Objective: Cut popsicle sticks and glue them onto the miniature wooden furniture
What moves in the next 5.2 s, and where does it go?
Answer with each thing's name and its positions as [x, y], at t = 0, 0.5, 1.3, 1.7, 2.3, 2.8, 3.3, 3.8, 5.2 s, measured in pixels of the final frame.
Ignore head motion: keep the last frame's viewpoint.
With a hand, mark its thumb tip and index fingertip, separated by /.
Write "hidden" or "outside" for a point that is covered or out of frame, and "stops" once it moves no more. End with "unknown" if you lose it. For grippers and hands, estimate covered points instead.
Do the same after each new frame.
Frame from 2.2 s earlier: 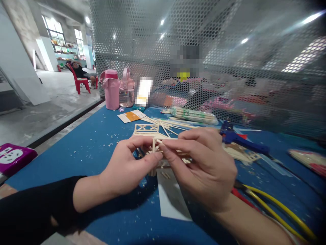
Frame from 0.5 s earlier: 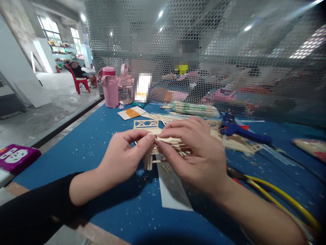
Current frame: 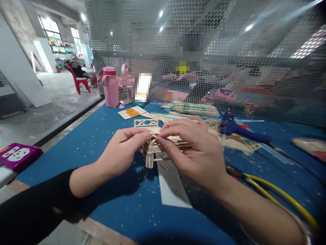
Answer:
left hand: [152, 132]/[158, 141] [155, 135]/[158, 142] [155, 143]/[160, 129] [156, 139]/[160, 136] [157, 137]/[165, 129] [158, 136]/[166, 127] [157, 136]/[166, 131] [159, 136]/[167, 129] [158, 133]/[158, 138]
right hand: [158, 135]/[160, 139] [164, 137]/[160, 136] [160, 132]/[158, 135] [159, 132]/[158, 133] [161, 131]/[162, 133] [161, 132]/[159, 136] [162, 135]/[151, 135] [164, 131]/[162, 130] [146, 161]/[157, 131]

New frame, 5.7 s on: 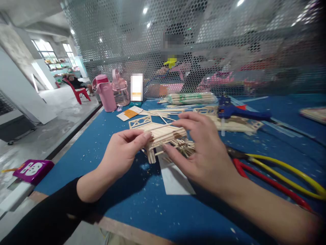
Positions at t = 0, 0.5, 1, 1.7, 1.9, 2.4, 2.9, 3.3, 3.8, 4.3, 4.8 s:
miniature wooden stick furniture: [164, 138] [170, 143] [167, 148] [171, 151] [172, 151] [172, 151] [173, 152] [173, 151] [172, 152] [172, 151] [174, 144]
left hand: [152, 132]/[153, 136] [160, 132]/[161, 136] [162, 139]/[161, 140] [165, 141]/[167, 143] [165, 142]/[168, 140] [163, 141]/[165, 144] [164, 141]/[165, 144] [165, 138]/[164, 144] [164, 141]/[165, 144] [160, 138]/[167, 143] [167, 148]/[165, 133]
right hand: [166, 143]/[170, 125] [169, 145]/[167, 130] [165, 146]/[159, 138] [169, 142]/[162, 141] [168, 141]/[164, 141] [168, 142]/[165, 143] [168, 142]/[165, 143] [173, 141]/[171, 139] [168, 143]/[164, 142] [168, 141]/[164, 139] [180, 136]/[173, 130]

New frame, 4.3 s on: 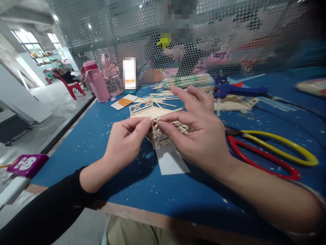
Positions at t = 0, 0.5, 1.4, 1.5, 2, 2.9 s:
miniature wooden stick furniture: [165, 131] [167, 124] [160, 113] [161, 112] [160, 111] [153, 115]
left hand: [152, 119]/[160, 123] [160, 129]/[158, 114] [145, 117]/[148, 113] [145, 117]/[150, 113] [145, 117]/[149, 116] [146, 117]/[151, 118]
right hand: [160, 121]/[158, 121] [173, 114]/[166, 109] [166, 120]/[172, 94] [166, 121]/[171, 95] [224, 86]/[237, 79] [157, 109]/[153, 111]

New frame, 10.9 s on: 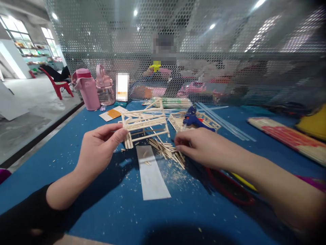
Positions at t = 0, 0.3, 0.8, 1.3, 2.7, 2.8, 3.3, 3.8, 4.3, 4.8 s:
miniature wooden stick furniture: [146, 124] [148, 119] [147, 115] [138, 114] [143, 120] [143, 120] [145, 121] [150, 128] [150, 129] [151, 133]
left hand: [130, 128]/[127, 128] [134, 124]/[131, 122] [134, 121]/[131, 120] [125, 116]/[124, 118] [128, 122]/[127, 122] [127, 122]/[128, 121] [129, 124]/[128, 122] [134, 132]/[135, 127] [133, 135]/[135, 129] [135, 138]/[136, 131]
right hand: [180, 142]/[179, 146] [146, 153]/[141, 157] [129, 151]/[127, 155] [180, 160]/[175, 156] [174, 143]/[169, 146] [168, 140]/[160, 142] [160, 140]/[158, 142] [168, 145]/[170, 151] [168, 166]/[161, 170] [164, 170]/[159, 178]

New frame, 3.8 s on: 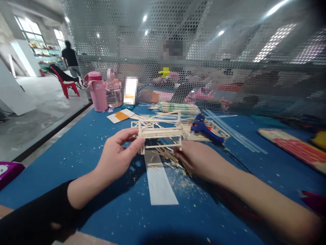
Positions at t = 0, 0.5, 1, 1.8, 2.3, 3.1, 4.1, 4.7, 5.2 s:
miniature wooden stick furniture: [160, 134] [160, 136] [161, 139] [161, 142] [161, 146] [161, 147] [163, 145] stops
short wooden stick piece: hidden hidden hidden [163, 142] [157, 145] [157, 143] stops
left hand: [144, 138]/[144, 132] [144, 140]/[144, 134] [146, 143]/[146, 136] [149, 151]/[150, 143] [152, 154]/[152, 146] [153, 155]/[152, 149] [151, 152]/[151, 146] stops
right hand: [175, 152]/[177, 158] [175, 174]/[167, 177] [172, 177]/[166, 185] [168, 140]/[163, 141] [163, 141]/[161, 144] [162, 141]/[160, 145] [160, 137]/[152, 113] [159, 140]/[143, 110] [154, 141]/[143, 110]

